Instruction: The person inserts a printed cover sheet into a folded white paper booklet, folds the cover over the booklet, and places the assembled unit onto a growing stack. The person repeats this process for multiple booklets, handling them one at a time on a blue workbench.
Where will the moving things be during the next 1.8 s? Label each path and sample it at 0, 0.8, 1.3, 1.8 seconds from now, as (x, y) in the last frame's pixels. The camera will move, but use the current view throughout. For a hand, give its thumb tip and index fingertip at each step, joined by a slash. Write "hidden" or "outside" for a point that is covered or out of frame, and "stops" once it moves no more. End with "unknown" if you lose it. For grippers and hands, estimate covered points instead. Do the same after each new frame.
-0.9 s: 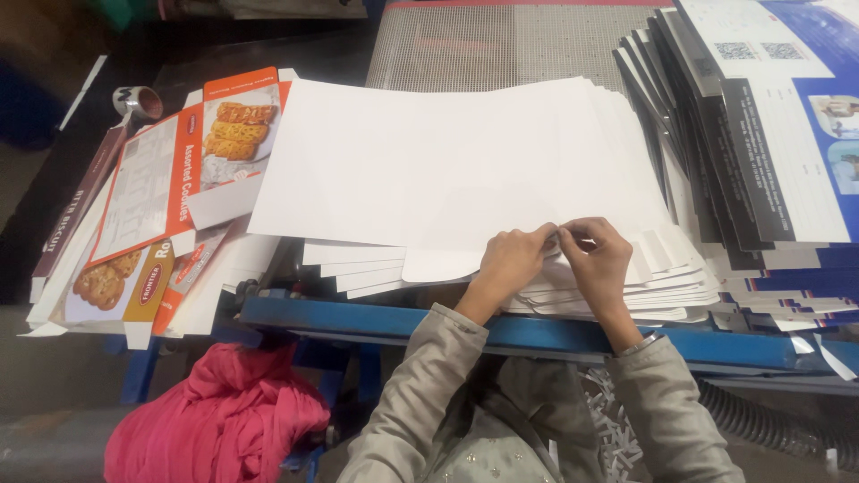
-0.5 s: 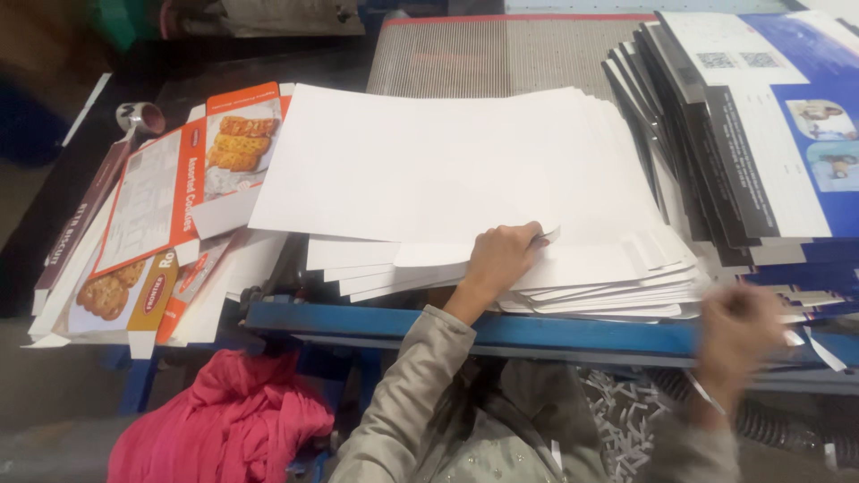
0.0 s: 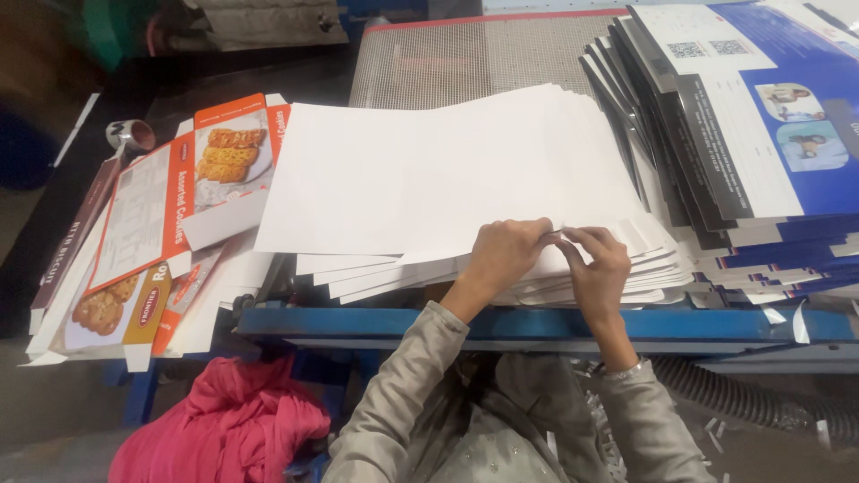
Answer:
left hand: (557, 235)/(545, 234) (507, 224)/(494, 189) (501, 235)/(495, 191) (500, 232)/(496, 197)
right hand: (562, 241)/(567, 231) (573, 236)/(576, 237) (481, 220)/(487, 174) (499, 201)/(504, 155)

